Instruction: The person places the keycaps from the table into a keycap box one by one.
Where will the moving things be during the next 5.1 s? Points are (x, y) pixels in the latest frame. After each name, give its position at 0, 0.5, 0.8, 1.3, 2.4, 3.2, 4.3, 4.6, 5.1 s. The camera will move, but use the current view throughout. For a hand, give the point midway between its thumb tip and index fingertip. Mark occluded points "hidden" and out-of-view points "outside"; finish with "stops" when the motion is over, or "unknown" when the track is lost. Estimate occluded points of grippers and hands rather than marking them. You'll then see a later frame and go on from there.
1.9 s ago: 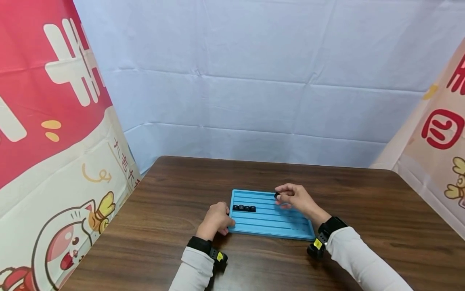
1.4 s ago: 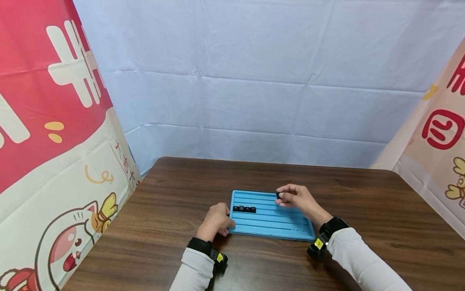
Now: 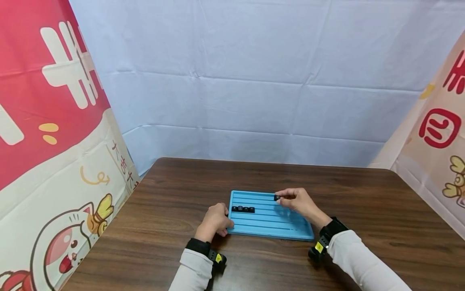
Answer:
black keycap: (277, 197) (271, 200) (264, 204) (260, 208) (257, 210) stops
right hand: (282, 198) (277, 201) (271, 204) (266, 208) (262, 211) (262, 211) (266, 212) (268, 213) (271, 215)

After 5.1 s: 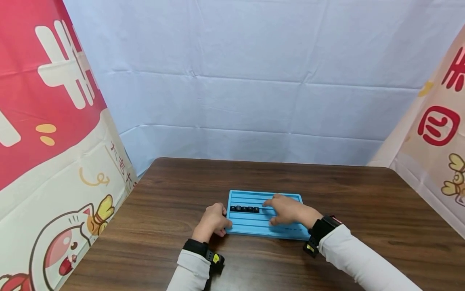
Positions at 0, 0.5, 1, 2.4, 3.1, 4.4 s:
right hand: (271, 214) (285, 215) (304, 214) (327, 212) (335, 216) (331, 210)

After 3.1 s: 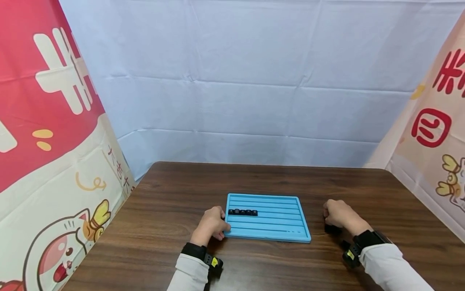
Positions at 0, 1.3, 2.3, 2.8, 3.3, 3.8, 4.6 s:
right hand: (333, 218) (329, 211) (325, 205) (318, 206) (316, 206) (316, 209) (312, 202)

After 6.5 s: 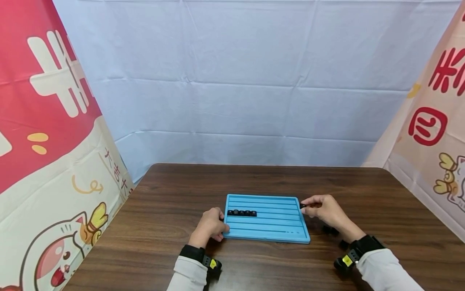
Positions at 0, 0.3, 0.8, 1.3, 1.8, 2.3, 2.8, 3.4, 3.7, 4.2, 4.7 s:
black keycap: (302, 205) (297, 207) (290, 210) (279, 213) (272, 212) (267, 214) (262, 214) stops
right hand: (306, 207) (302, 209) (294, 212) (284, 215) (277, 214) (272, 215) (268, 215) (264, 216) stops

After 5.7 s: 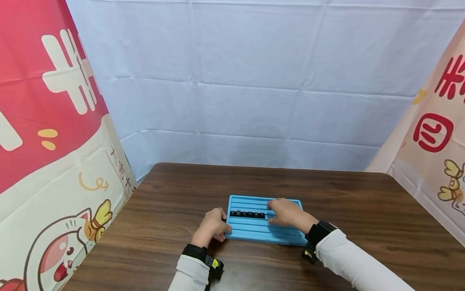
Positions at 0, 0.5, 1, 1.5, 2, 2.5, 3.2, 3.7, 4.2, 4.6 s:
right hand: (272, 216) (278, 218) (281, 219) (294, 219) (310, 219) (324, 223) (326, 228) (329, 232) stops

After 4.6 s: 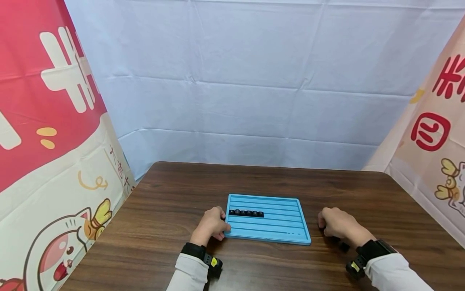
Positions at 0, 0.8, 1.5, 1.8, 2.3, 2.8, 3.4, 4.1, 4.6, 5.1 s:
black keycap: (323, 230) (326, 220) (322, 216) (320, 216) (318, 214) (316, 213) (313, 211) (312, 210) (307, 209) (295, 211)
right hand: (330, 228) (329, 219) (324, 218) (323, 218) (322, 216) (320, 215) (317, 211) (317, 211) (311, 210) (300, 211)

